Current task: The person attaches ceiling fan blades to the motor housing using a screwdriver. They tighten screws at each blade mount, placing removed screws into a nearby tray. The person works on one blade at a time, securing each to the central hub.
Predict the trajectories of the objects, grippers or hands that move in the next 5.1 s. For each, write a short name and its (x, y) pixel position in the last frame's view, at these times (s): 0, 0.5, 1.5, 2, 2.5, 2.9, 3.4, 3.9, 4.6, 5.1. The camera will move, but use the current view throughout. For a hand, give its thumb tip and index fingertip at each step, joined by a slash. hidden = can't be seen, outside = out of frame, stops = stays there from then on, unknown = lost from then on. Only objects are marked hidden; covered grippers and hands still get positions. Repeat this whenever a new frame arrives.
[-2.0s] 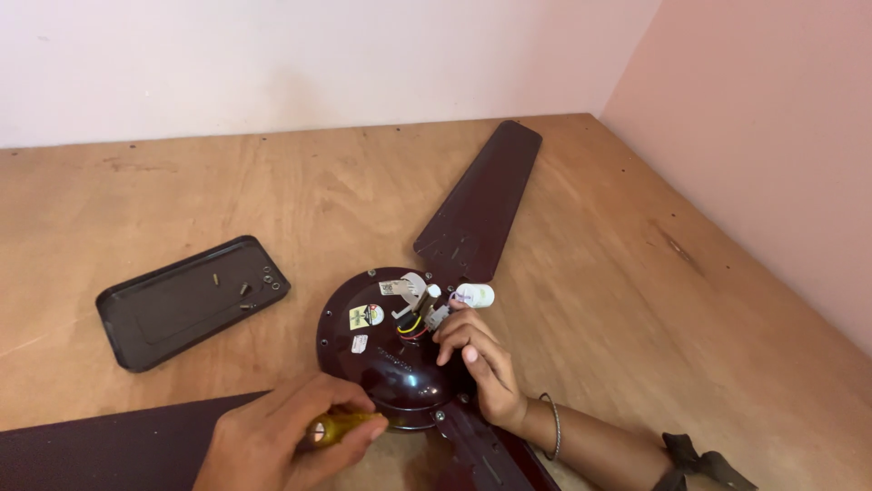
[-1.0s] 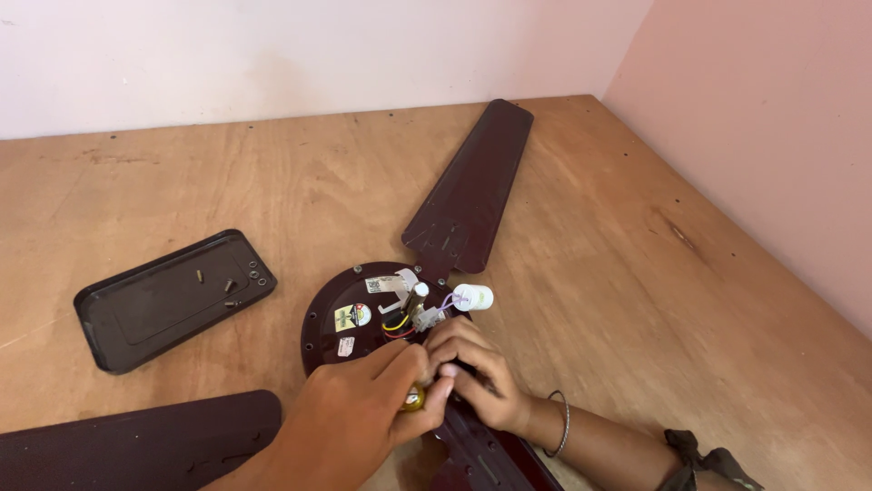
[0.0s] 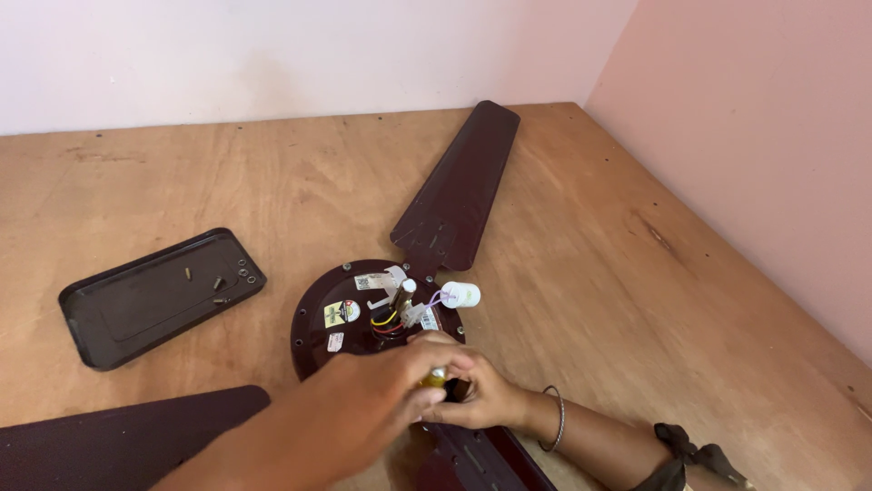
yellow-handled screwdriver: (433, 378) (437, 403) (432, 389) (425, 397) (435, 381) (430, 367) (444, 387) (448, 382) (453, 386) (422, 372)
left hand: (438, 402)/(461, 355) (462, 425)/(436, 362) (456, 408)/(431, 364) (439, 429)/(461, 364) (434, 400)/(463, 365) (458, 383)/(434, 344) (478, 459)/(453, 352) (459, 406)/(473, 346) (454, 407)/(486, 363) (453, 375)/(417, 349)
right hand: (421, 413)/(407, 364) (431, 423)/(427, 396) (442, 416)/(422, 386) (436, 407)/(421, 368) (432, 409)/(425, 380) (437, 400)/(432, 384) (430, 412)/(422, 382) (441, 404)/(421, 364) (439, 409)/(421, 365) (435, 420)/(422, 386)

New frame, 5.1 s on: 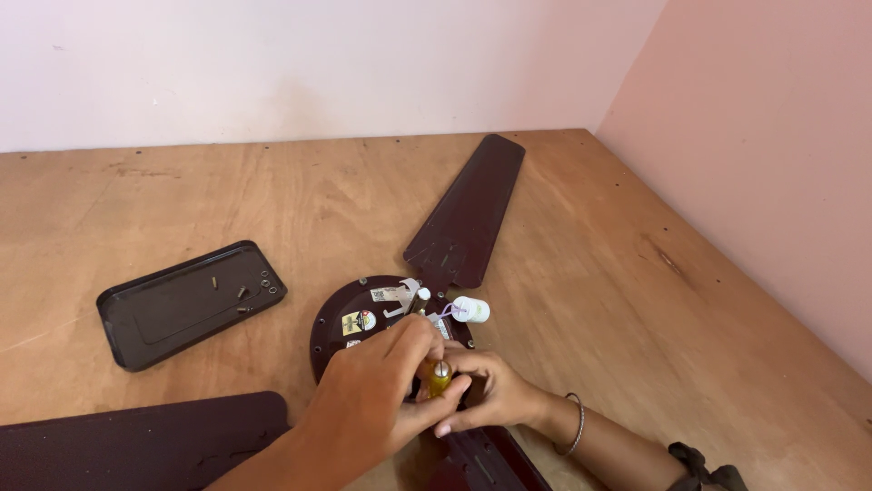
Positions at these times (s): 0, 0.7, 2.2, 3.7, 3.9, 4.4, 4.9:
yellow-handled screwdriver: (437, 379) (463, 413) (458, 385) (470, 385) (486, 397) (455, 398) (449, 373)
left hand: (466, 384)/(433, 357) (467, 433)/(493, 394) (472, 409)/(472, 370) (466, 408)/(509, 359) (475, 415)/(509, 372) (473, 402)/(464, 376) (452, 399)/(485, 348)
right hand: (445, 431)/(433, 397) (445, 424)/(435, 402) (442, 414)/(432, 378) (451, 404)/(436, 351) (460, 421)/(432, 382) (440, 412)/(437, 386) (444, 403)/(436, 374)

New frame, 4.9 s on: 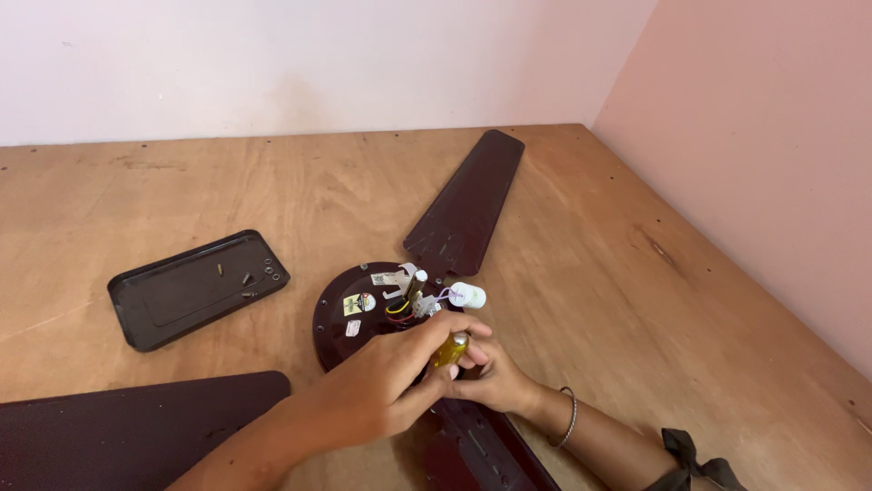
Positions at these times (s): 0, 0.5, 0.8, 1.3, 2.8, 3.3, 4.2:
yellow-handled screwdriver: (447, 353) (397, 316) (382, 387) (384, 382) (390, 395) (382, 389) (386, 381)
left hand: (450, 377)/(481, 329) (428, 325)/(420, 294) (429, 399)/(443, 383) (420, 395)/(425, 392) (437, 409)/(441, 362) (424, 403)/(424, 396) (433, 406)/(432, 381)
right hand: (442, 387)/(434, 360) (469, 381)/(434, 359) (463, 341)/(443, 336) (459, 341)/(443, 344) (446, 354)/(439, 347) stops

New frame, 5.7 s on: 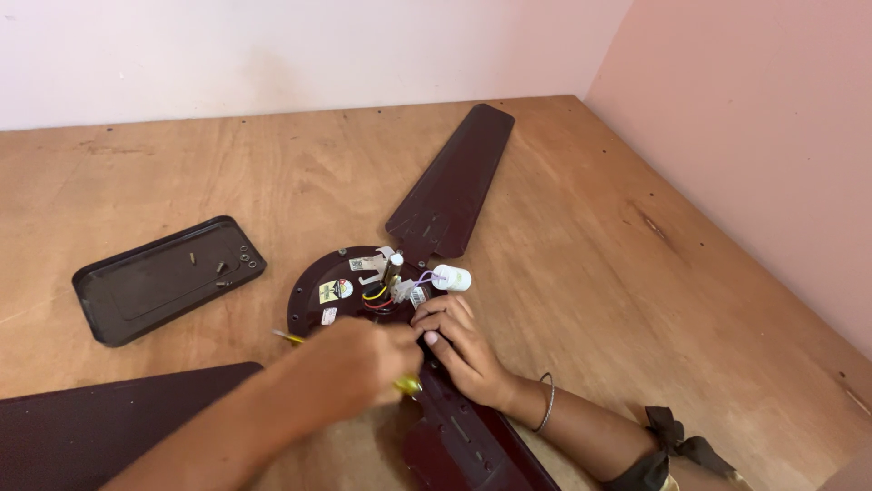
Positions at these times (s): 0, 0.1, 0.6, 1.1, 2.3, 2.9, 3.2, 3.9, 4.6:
yellow-handled screwdriver: (357, 364) (315, 339) (163, 242) (382, 317) (424, 326) (447, 334) (453, 337) (466, 343) (442, 328)
maroon ceiling fan with attached blades: (369, 321) (369, 321) (369, 321) (369, 321) (369, 321) (355, 313) (364, 311) stops
left hand: (399, 387)/(400, 368) (361, 359)/(361, 339) (187, 241)/(179, 226) (414, 324)/(400, 313) (449, 331)/(419, 324) (455, 350)/(436, 325) (433, 340)/(449, 295) (443, 359)/(456, 335) (467, 322)/(431, 304)
right hand: (428, 334)/(418, 333) (425, 338)/(417, 338) (438, 407)/(411, 341) (442, 423)/(418, 322) (445, 419)/(416, 326) (432, 392)/(430, 366) (433, 386)/(425, 346) (438, 387)/(432, 363) (423, 371)/(418, 346)

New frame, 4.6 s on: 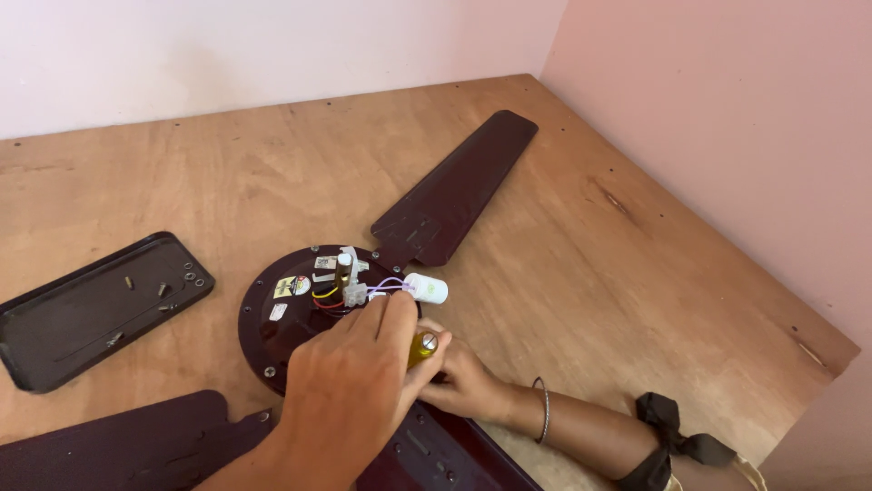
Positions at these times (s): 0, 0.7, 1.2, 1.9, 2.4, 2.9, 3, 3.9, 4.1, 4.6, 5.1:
yellow-handled screwdriver: (421, 349) (413, 359) (423, 366) (421, 370) (409, 375) (410, 362) (411, 358) (397, 351) (388, 335) (397, 356) (417, 418)
left hand: (447, 340)/(406, 324) (402, 382)/(417, 336) (416, 381)/(432, 337) (417, 392)/(451, 350) (424, 398)/(427, 353) (439, 375)/(417, 335) (431, 373)/(422, 319) (423, 359)/(417, 329) (416, 335)/(382, 313) (443, 362)/(424, 334) (417, 432)/(451, 414)
right hand: (404, 386)/(397, 360) (406, 396)/(392, 374) (408, 400)/(401, 376) (409, 382)/(400, 366) (423, 370)/(409, 357) (410, 387)/(399, 359) (406, 381)/(399, 357) (426, 377)/(407, 366) (416, 381)/(401, 364) (408, 378)/(401, 352) (405, 398)/(396, 368)

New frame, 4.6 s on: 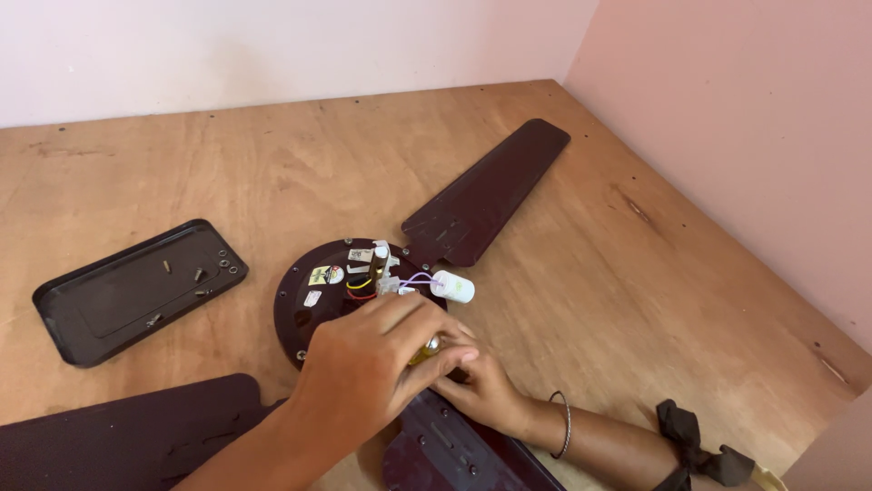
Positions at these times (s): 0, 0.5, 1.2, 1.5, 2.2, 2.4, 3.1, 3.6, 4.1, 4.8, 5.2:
yellow-handled screwdriver: (425, 351) (444, 413) (441, 364) (418, 352) (440, 353) (445, 358) (415, 359) (423, 358) (418, 346) (416, 354) (437, 380)
left hand: (471, 358)/(452, 330) (444, 426)/(477, 410) (449, 386)/(448, 348) (449, 356)/(407, 331) (424, 375)/(470, 333) (424, 370)/(472, 341) (446, 359)/(408, 337) (444, 372)/(441, 329) (431, 366)/(425, 325) (448, 364)/(438, 312) (424, 407)/(448, 356)
right hand: (428, 375)/(422, 349) (425, 395)/(418, 364) (443, 376)/(424, 354) (431, 372)/(417, 349) (423, 374)/(417, 363) (425, 376)/(419, 363) (422, 379)/(412, 352) (421, 379)/(414, 358) (421, 374)/(410, 362) (422, 375)/(411, 357) (430, 382)/(411, 356)

